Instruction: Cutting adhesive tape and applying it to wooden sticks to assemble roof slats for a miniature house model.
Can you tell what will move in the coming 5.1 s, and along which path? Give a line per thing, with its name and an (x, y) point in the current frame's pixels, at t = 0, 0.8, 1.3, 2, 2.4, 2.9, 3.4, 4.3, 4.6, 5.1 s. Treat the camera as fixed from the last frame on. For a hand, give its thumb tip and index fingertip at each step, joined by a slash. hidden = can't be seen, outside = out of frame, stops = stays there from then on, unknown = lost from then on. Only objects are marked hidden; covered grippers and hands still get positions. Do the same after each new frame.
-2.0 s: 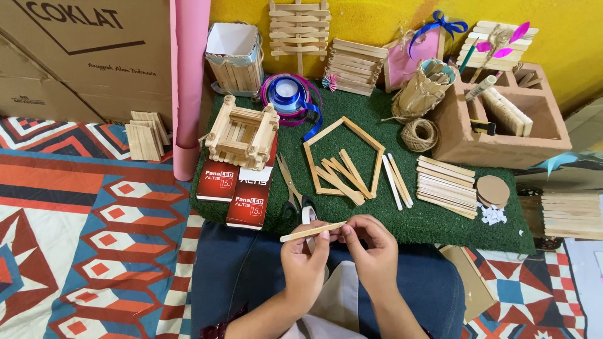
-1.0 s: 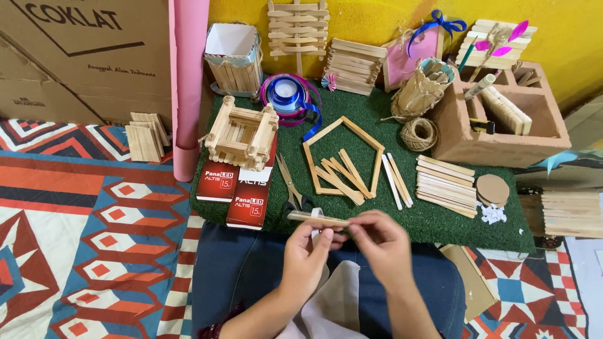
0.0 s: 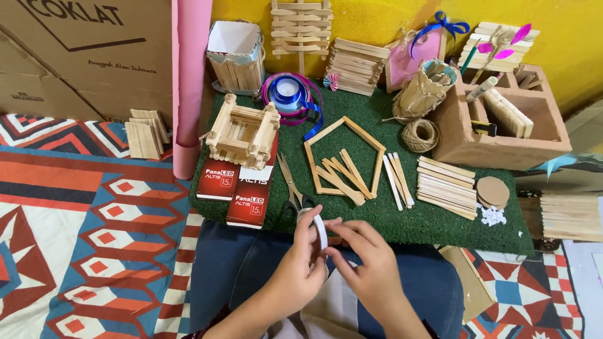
white adhesive tape roll: (318, 233) (294, 240) (279, 253) (291, 249) (299, 253) (305, 258) (302, 262) (280, 253) (284, 251) (293, 254)
black-handled scissors: (293, 190) (293, 190) (293, 188) (318, 228) (340, 247) (345, 248) (344, 249) (299, 193) stops
left hand: (321, 264)/(320, 207) (306, 263)/(309, 238) (279, 245)/(282, 227) (291, 241)/(295, 220) (300, 247)/(305, 224) (307, 254)/(314, 231) (305, 255)/(313, 233) (278, 241)/(278, 209) (284, 241)/(285, 209) (294, 246)/(285, 203)
right hand: (328, 254)/(328, 228) (312, 251)/(309, 240) (299, 216)/(307, 199) (320, 270)/(315, 221) (348, 279)/(348, 252) (368, 273)/(353, 251) (361, 274)/(353, 254) (298, 222)/(309, 204) (293, 219)/(291, 212) (342, 192)/(347, 173)

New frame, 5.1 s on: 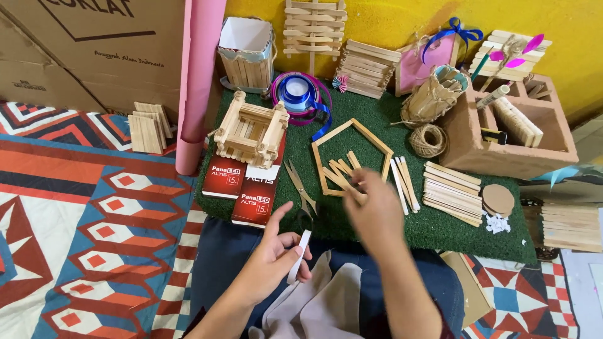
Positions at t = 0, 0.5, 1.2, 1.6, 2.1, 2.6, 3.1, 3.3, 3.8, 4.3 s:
white adhesive tape roll: (299, 256) (313, 258) (319, 242) (321, 268) (321, 269) (320, 269) (322, 267) (322, 273) (319, 255) (319, 246)
wooden popsicle stick: (351, 171) (366, 170) (323, 258) (330, 284) (328, 285) (327, 284) (325, 288) (326, 290) (369, 200) (369, 199)
left hand: (300, 248)/(291, 203) (315, 257)/(329, 234) (325, 247)/(334, 246) (338, 273)/(341, 270) (337, 273)/(342, 271) (331, 275)/(338, 275) (335, 279)/(333, 283) (338, 281)/(352, 277) (315, 268)/(327, 232) (318, 274)/(320, 219)
right hand: (349, 194)/(355, 176) (374, 190)/(381, 171) (337, 267)/(344, 249) (353, 256)/(352, 250) (348, 254)/(350, 249) (343, 253)/(346, 249) (338, 250)/(352, 210) (353, 246)/(347, 234) (382, 179)/(383, 173) (327, 255)/(328, 233)

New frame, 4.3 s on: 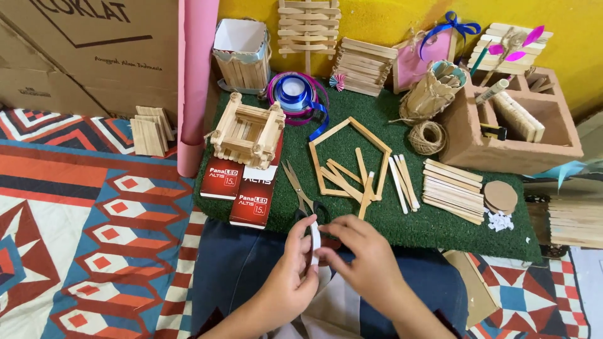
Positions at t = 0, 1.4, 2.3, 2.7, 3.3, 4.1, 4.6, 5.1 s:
white adhesive tape roll: (314, 245) (277, 237) (293, 256) (297, 260) (286, 255) (280, 246) (294, 258) (309, 262)
black-handled scissors: (301, 195) (306, 207) (333, 260) (332, 260) (328, 245) (303, 195) stops
left hand: (313, 273)/(315, 218) (279, 246)/(276, 218) (296, 258)/(304, 240) (300, 260)/(308, 244) (289, 258)/(296, 238) (276, 246)/(283, 219) (295, 257)/(285, 205) (314, 260)/(325, 239)
right hand: (321, 254)/(322, 232) (321, 234)/(323, 216) (339, 303)/(342, 268) (338, 303)/(346, 271) (326, 289)/(336, 243) (298, 220)/(296, 211) (306, 241)/(308, 237) (375, 223)/(390, 204)

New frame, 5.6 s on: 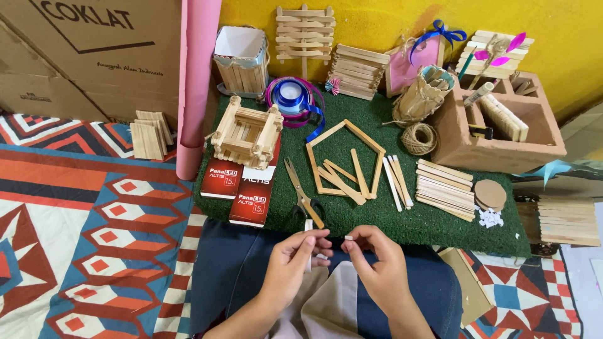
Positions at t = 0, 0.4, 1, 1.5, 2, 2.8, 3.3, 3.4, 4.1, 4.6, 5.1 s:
white adhesive tape roll: (308, 243) (312, 248) (311, 242) (308, 237) (308, 236) (305, 237) (307, 245) (304, 243) (305, 235) (295, 233) (283, 237)
wooden popsicle stick: (315, 217) (319, 206) (302, 230) (302, 235) (306, 248) (295, 240) (408, 175) (411, 179) (403, 179) stops
left hand: (312, 239)/(327, 232) (315, 233)/(329, 227) (317, 234)/(327, 232) (313, 239)/(324, 233) (323, 247)/(328, 242) (308, 242)/(316, 237) (311, 260)/(317, 229) (306, 260)/(313, 226) (316, 273)/(319, 221) (317, 270)/(317, 224) (312, 264)/(309, 229)
right hand: (347, 246)/(348, 239) (334, 234)/(341, 210) (332, 243)/(334, 242) (336, 250)/(337, 248) (335, 246)/(336, 246) (343, 238)/(336, 237) (426, 200)/(430, 195) (429, 200)/(432, 198) (320, 258)/(322, 239) (316, 258)/(321, 243) (311, 254)/(314, 243)

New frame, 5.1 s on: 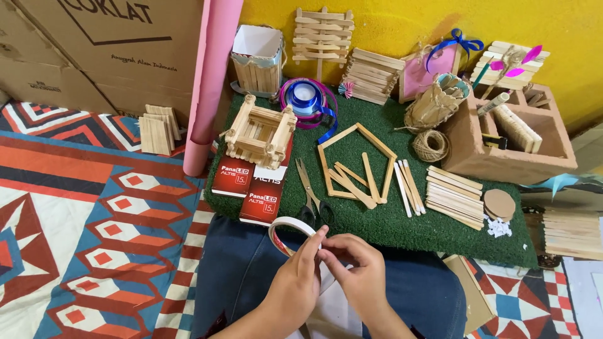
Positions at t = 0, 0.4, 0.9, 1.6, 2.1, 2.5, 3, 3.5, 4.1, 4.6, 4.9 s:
white adhesive tape roll: (293, 238) (295, 237) (296, 235) (289, 240) (289, 246) (293, 249) (301, 256) (304, 260) (299, 265) (293, 257) (295, 257)
black-handled scissors: (310, 194) (310, 194) (310, 194) (310, 194) (317, 206) (339, 255) (344, 253) (346, 253) (347, 246) (314, 195) (307, 196)
left hand: (320, 267)/(320, 232) (322, 269)/(323, 234) (319, 269)/(320, 231) (290, 253)/(294, 236) (289, 249)/(293, 224) (294, 248)/(297, 223) (304, 257)/(310, 232) (306, 261)/(315, 236) (300, 267)/(309, 240) (289, 255)/(293, 224) (290, 255)/(295, 220)
right hand: (320, 257)/(323, 246) (321, 258)/(323, 246) (322, 256)/(324, 236) (325, 224)/(328, 206) (331, 226)/(329, 217) (338, 300)/(347, 266) (344, 289)/(353, 259) (348, 288)/(363, 263) (351, 292)/(359, 248) (306, 216)/(326, 211) (316, 215)/(309, 207)

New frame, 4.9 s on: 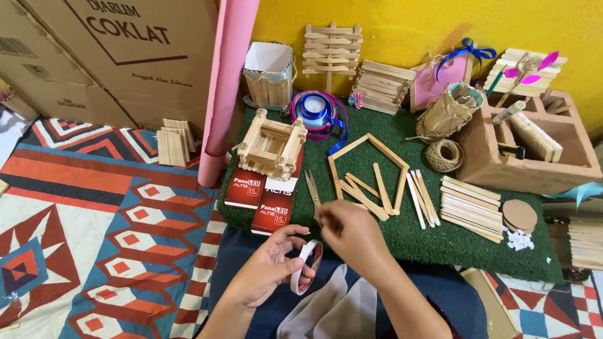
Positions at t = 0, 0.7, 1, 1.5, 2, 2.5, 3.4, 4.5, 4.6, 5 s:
white adhesive tape roll: (306, 266) (318, 262) (321, 259) (324, 261) (325, 259) (329, 251) (335, 260) stops
wooden popsicle stick: (383, 187) (386, 186) (386, 183) (379, 185) (377, 183) (341, 246) (347, 282) stops
left hand: (301, 265)/(306, 229) (315, 261)/(322, 230) (319, 259)/(325, 235) (327, 261)/(335, 237) (331, 261)/(338, 234) (343, 253)/(343, 232) (352, 280)/(353, 276) (346, 284)/(353, 274) stops
right hand: (327, 225)/(320, 216) (383, 196)/(392, 184) (390, 197)/(395, 185) (378, 199)/(387, 187) (385, 198)/(396, 188) (354, 272)/(368, 264) (370, 258)/(367, 251) (364, 257)/(364, 255) (364, 256)/(362, 252) (362, 255)/(371, 255)

